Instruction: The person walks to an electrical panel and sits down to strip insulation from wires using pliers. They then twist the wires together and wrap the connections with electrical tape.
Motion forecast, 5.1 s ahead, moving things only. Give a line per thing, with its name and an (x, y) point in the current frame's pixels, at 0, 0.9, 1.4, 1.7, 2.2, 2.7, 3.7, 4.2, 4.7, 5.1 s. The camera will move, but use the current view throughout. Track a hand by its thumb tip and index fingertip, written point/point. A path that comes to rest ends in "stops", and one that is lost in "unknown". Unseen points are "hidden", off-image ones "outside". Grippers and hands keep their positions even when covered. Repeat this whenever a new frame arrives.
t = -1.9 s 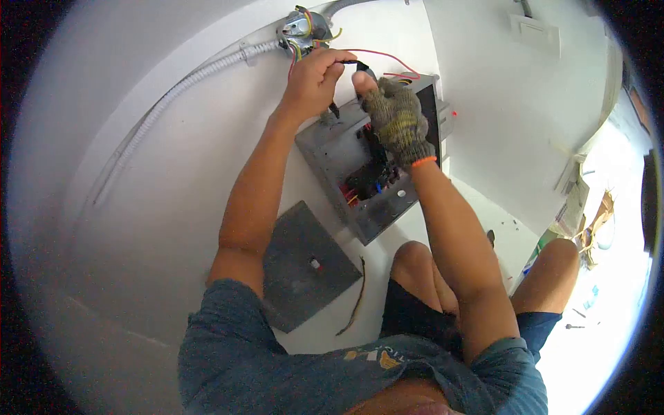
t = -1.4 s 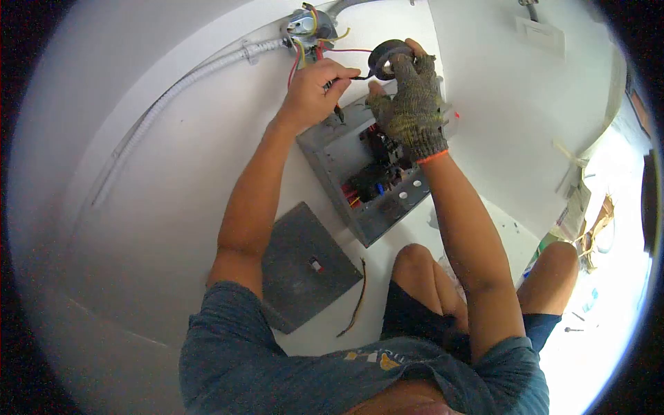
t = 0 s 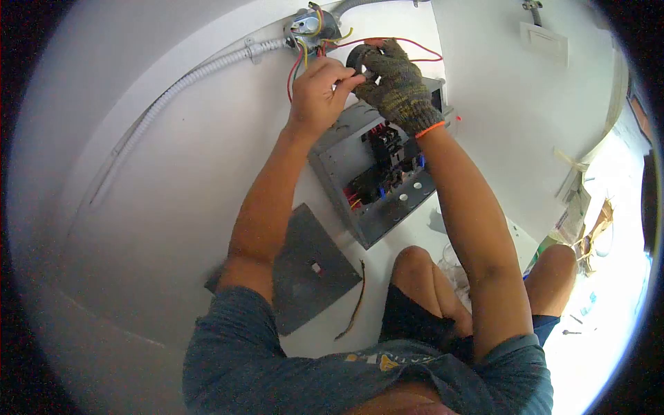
roll of black electrical tape: (362, 61) (379, 67) (370, 86) (375, 72) (387, 64) (362, 94) (362, 51) (373, 58) hidden hidden
spliced wire bundle with black taped tip: (349, 77) (353, 81) (353, 70) (349, 78) (358, 73) (354, 64) (346, 74) (352, 67) (333, 51) (315, 37)
left hand: (358, 77)/(349, 71) (350, 83)/(352, 78) (351, 74)/(350, 70) (353, 79)/(352, 77) (350, 76)/(350, 75) (352, 68)/(351, 64) (340, 79)/(342, 73) (359, 70)/(352, 65) (372, 42)/(348, 48) (322, 48)/(331, 40)
right hand: (358, 84)/(355, 63) (371, 89)/(377, 73) (366, 88)/(377, 87) (364, 102)/(373, 74) (376, 84)/(380, 69) (362, 82)/(356, 82) (350, 84)/(354, 52) (351, 78)/(358, 67) (422, 180)/(427, 175) (490, 258)/(494, 264)

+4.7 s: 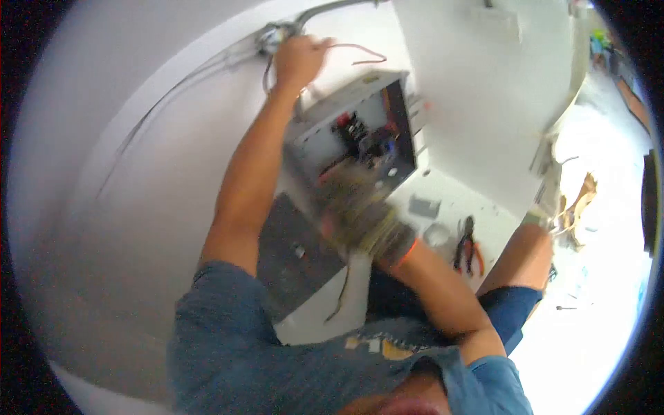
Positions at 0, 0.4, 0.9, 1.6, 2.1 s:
spliced wire bundle with black taped tip: (290, 59) (276, 50) (274, 61) (279, 54) (279, 52)
left hand: (325, 47)/(307, 55) (282, 57)/(289, 50) (284, 60)/(278, 49) (285, 83)/(264, 62) (287, 68)/(278, 57)
right hand: (369, 154)/(377, 151) (468, 236)/(474, 242) (470, 217)/(480, 221) (394, 134)/(396, 128) (396, 151)/(397, 147)

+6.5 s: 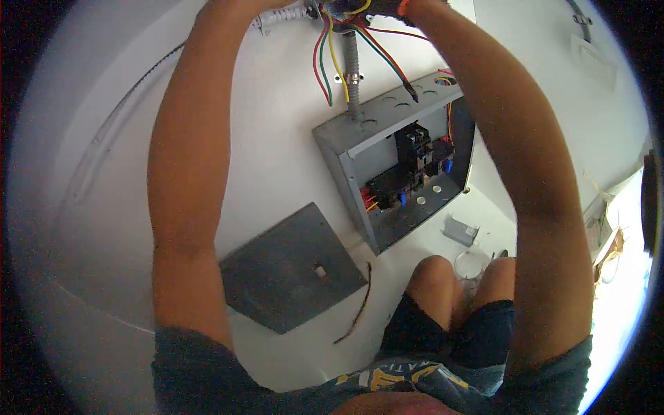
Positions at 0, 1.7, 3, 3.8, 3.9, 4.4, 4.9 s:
bunch of red, yellow and green wires: (388, 59) (355, 53) (372, 47) (381, 44) (380, 48) (373, 36) (387, 31)
left hand: outside (374, 76)/(380, 92) (418, 236)/(408, 245) (510, 364)/(513, 358) (477, 247)/(478, 237) (367, 55)/(374, 54) (337, 79)/(337, 73)
right hand: (348, 7)/outside (468, 209)/(475, 189) (380, 79)/(386, 79) (405, 75)/(400, 70) (405, 82)/(400, 72) (391, 70)/(397, 68) (411, 42)/(415, 39)

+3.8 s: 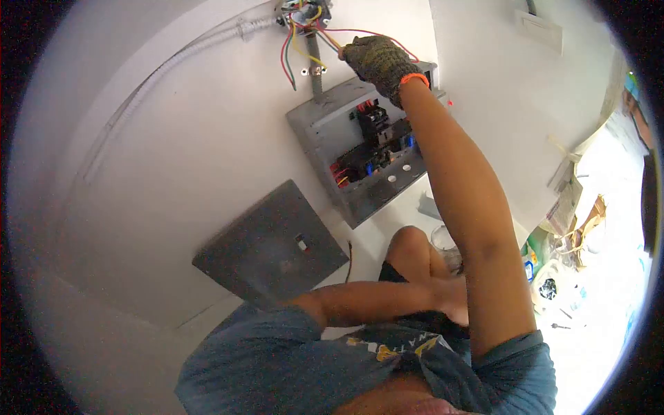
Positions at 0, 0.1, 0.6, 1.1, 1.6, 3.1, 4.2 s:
bunch of red, yellow and green wires: (331, 41) (332, 44) (328, 36) (339, 31) (333, 36) (322, 25) (346, 48)
left hand: (486, 309)/(489, 305) (429, 195)/(430, 188) (326, 52)/(333, 51) (304, 72)/(305, 68) (336, 90)/(329, 72) (330, 55)/(324, 57) (318, 72)/(323, 81)
right hand: (350, 62)/(347, 59) (354, 68)/(350, 61) (345, 61)/(351, 59) (360, 38)/(365, 35) (333, 60)/(344, 61) (336, 63)/(345, 47) (435, 145)/(427, 154)

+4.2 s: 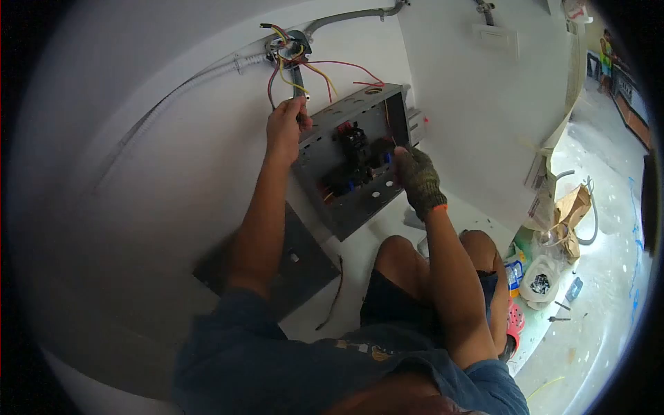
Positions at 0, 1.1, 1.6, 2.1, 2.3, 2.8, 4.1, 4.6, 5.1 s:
left hand: (299, 99)/(304, 106) (305, 115)/(315, 121) (317, 94)/(323, 101) (315, 90)/(319, 98) (315, 90)/(317, 98) (322, 106)/(326, 109) (377, 250)/(380, 233) (349, 327)/(346, 306) (345, 331)/(341, 314)
right hand: (399, 152)/(395, 161) (409, 210)/(408, 217) (314, 112)/(313, 119) (318, 105)/(314, 113) (316, 108)/(319, 108) (389, 156)/(389, 149) (430, 245)/(439, 246) (465, 197)/(466, 195) (387, 244)/(382, 242)

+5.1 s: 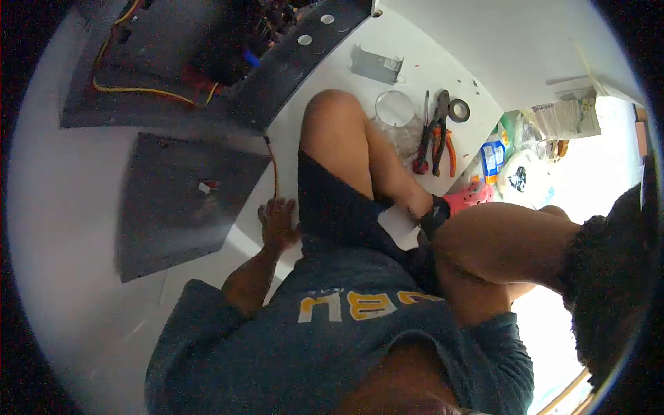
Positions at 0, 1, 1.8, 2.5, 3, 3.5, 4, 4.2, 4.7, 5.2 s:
large black-handled pliers: (438, 123) (438, 123) (439, 109) (373, 48) (336, 82) (331, 181) (265, 189) (169, 182) (102, 168) (40, 128)
orange-handled cutting pliers: (444, 144) (444, 144) (444, 144) (444, 144) (444, 144) (445, 132) (349, 43) (113, 192) (66, 47) hidden
left hand: (300, 224)/(290, 203) (301, 203)/(287, 184) (352, 193)/(350, 175) (418, 78)/(401, 45) (358, 109)/(358, 94) (332, 232)/(337, 194) (287, 234)/(288, 207) (219, 226)/(204, 195) (165, 221)/(153, 206) (143, 199)/(117, 181)
right hand: (341, 147)/(332, 141) (330, 138)/(317, 122) (423, 119)/(450, 98) (369, 104)/(388, 71) (362, 130)/(379, 110) (434, 134)/(447, 137) (348, 110)/(315, 12) (226, 204)/(127, 87) (145, 55)/(86, 50) unknown

